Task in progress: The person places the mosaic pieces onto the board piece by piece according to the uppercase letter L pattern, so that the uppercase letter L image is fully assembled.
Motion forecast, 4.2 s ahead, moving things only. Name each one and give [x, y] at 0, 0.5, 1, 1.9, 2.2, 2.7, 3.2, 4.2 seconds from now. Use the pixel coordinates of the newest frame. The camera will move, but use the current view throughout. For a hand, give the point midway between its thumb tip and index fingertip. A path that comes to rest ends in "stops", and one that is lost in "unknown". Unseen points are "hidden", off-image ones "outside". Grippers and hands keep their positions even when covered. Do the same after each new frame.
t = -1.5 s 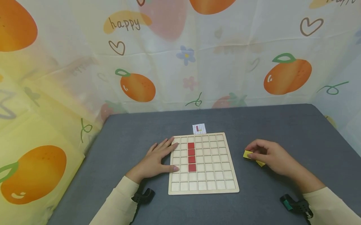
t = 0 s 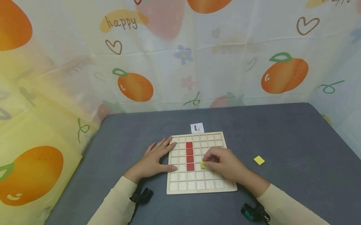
right hand: [201, 163] [196, 164] [195, 166] [206, 145] [214, 140] [238, 136] [255, 137] [254, 159]

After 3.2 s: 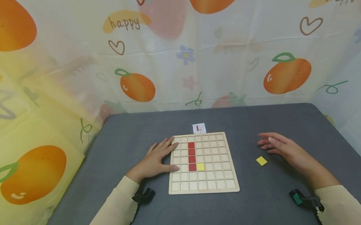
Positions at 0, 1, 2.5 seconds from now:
yellow square mosaic tile: [262, 161] [262, 160] [225, 166]
right hand: [258, 137] [257, 159] [221, 164]

